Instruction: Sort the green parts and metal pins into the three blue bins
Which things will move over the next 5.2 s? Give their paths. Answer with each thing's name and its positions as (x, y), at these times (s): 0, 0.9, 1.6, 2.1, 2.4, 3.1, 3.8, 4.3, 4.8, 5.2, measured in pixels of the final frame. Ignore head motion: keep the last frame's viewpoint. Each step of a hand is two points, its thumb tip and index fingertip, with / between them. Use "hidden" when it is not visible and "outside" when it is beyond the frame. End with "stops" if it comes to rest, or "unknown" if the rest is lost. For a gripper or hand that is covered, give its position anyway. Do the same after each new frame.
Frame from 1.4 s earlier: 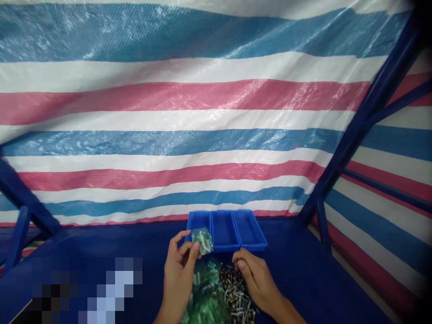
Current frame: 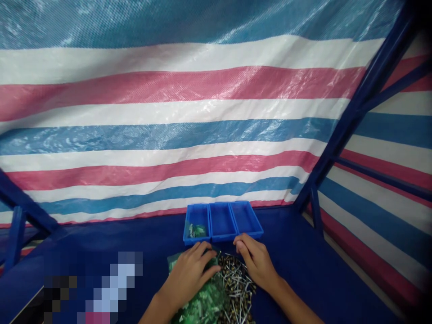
left hand: (217, 268)/(218, 257) (216, 261)/(217, 252) (216, 264)/(217, 254) (216, 263)/(221, 252) (212, 259)/(223, 251) (216, 252)/(216, 240) (215, 250)/(217, 251) (217, 256)/(218, 242) (216, 258)/(224, 243) (213, 252)/(216, 249)
right hand: (239, 243)/(234, 247) (243, 240)/(237, 238) (244, 240)/(239, 235) (232, 250)/(227, 246) (230, 261)/(217, 252) (234, 246)/(231, 239) (231, 250)/(226, 253) (228, 254)/(225, 242) (235, 251)/(224, 242) (231, 253)/(226, 255)

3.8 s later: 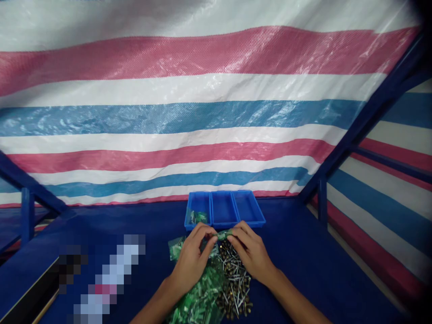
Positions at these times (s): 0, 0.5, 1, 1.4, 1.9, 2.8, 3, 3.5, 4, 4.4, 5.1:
small green parts bag: (223, 235) (223, 236) (224, 238) (221, 236) (196, 214) (199, 217) stops
left hand: (216, 236)/(218, 237) (217, 241)/(219, 228) (217, 243)/(225, 230) (214, 237)/(216, 235) (191, 215)/(189, 216) (201, 226)/(203, 219) (204, 228)/(206, 219) (194, 220)/(196, 216) (196, 221)/(195, 207) (210, 231)/(207, 210) (214, 241)/(219, 236)
right hand: (232, 237)/(227, 239) (229, 240)/(226, 228) (236, 238)/(225, 229) (232, 240)/(226, 241) (234, 237)/(229, 240) (234, 236)/(230, 239) (234, 235)/(229, 239) (234, 235)/(229, 238) (235, 235)/(230, 237) (234, 235)/(230, 237) (225, 246)/(223, 244)

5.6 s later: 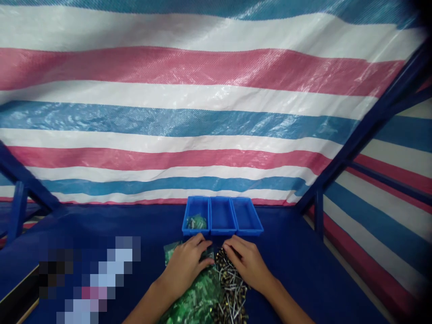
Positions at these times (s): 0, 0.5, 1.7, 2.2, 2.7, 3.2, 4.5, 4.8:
small green parts bag: hidden (211, 255) (218, 246) (218, 242) (218, 243) (220, 243) (222, 242) (224, 241)
left hand: (211, 261)/(214, 245) (209, 243)/(213, 247) (215, 248)/(213, 231) (217, 249)/(214, 231) (218, 250)/(214, 231) (217, 248)/(214, 230) (212, 248)/(222, 234) (213, 250)/(223, 236)
right hand: (227, 247)/(223, 251) (227, 248)/(223, 254) (226, 247)/(226, 241) (224, 249)/(228, 245) (225, 248)/(227, 245) (225, 249)/(226, 240) (225, 246)/(228, 235) (225, 244)/(228, 233)

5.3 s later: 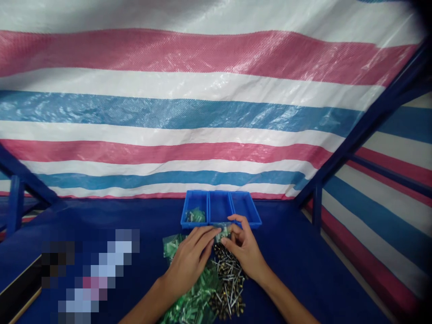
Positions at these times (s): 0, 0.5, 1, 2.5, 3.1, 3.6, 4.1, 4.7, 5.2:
small green parts bag: (223, 233) (220, 231) (218, 236) (199, 212) (199, 204) stops
small green parts bag: hidden hidden hidden hidden hidden hidden hidden (222, 247) (230, 244)
left hand: (211, 242)/(222, 228) (209, 240)/(220, 227) (213, 233)/(212, 233) (202, 228)/(199, 214) (202, 227)/(203, 216) (208, 241)/(208, 243) (209, 238)/(212, 241) (215, 240)/(217, 227) (209, 228)/(204, 218)
right hand: (222, 237)/(229, 220) (225, 234)/(229, 219) (224, 235)/(227, 241) (225, 234)/(221, 236) (225, 234)/(221, 237) (206, 296)/(207, 261) (209, 273)/(210, 260) (224, 237)/(217, 237) (229, 230)/(227, 227)

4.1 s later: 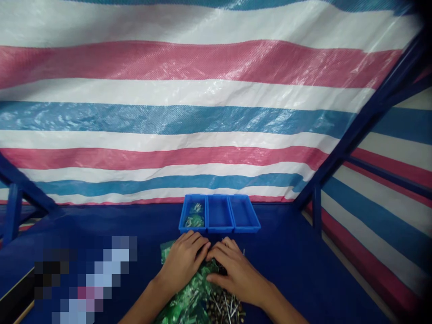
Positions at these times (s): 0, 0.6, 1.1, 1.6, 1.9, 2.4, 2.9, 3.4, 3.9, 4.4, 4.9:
small green parts bag: hidden (210, 246) (209, 238) (214, 238) (213, 233) (213, 232) (213, 234) (216, 239) (211, 234) (202, 216) (194, 219)
small green parts bag: hidden (217, 253) (226, 249) (224, 261) stops
left hand: (207, 244)/(210, 246) (213, 245)/(215, 232) (206, 233)/(202, 223) (212, 240)/(215, 241) (209, 236)/(207, 252) (207, 235)/(204, 216) (207, 239)/(213, 228) (212, 240)/(213, 238) (206, 234)/(203, 232) (200, 229)/(204, 219) (193, 226)/(192, 212)
right hand: (207, 280)/(208, 266) (222, 242)/(215, 242) (227, 235)/(225, 232) (226, 238)/(223, 241) (226, 237)/(228, 233) (223, 240)/(219, 228) (224, 238)/(221, 232) (226, 236)/(224, 241) (221, 242)/(216, 241) (223, 239)/(216, 234) (222, 238)/(217, 237)

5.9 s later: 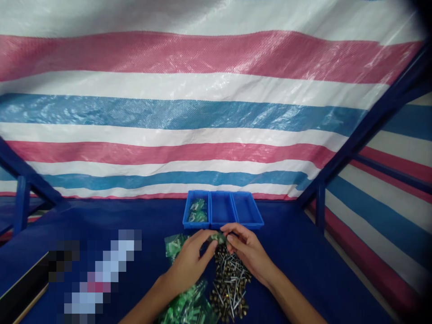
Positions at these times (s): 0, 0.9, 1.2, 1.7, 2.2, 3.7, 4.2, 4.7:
left hand: (217, 241)/(222, 241) (213, 235)/(215, 236) (214, 235)/(217, 227) (213, 232)/(212, 222) (215, 232)/(216, 224) (213, 230)/(212, 223) (218, 237)/(215, 241) (213, 233)/(217, 231)
right hand: (229, 235)/(223, 231) (225, 240)/(229, 236) (223, 244)/(222, 247) (223, 245)/(218, 246) (222, 247)/(217, 247) (226, 238)/(223, 235) (230, 231)/(232, 235) (228, 233)/(228, 236)

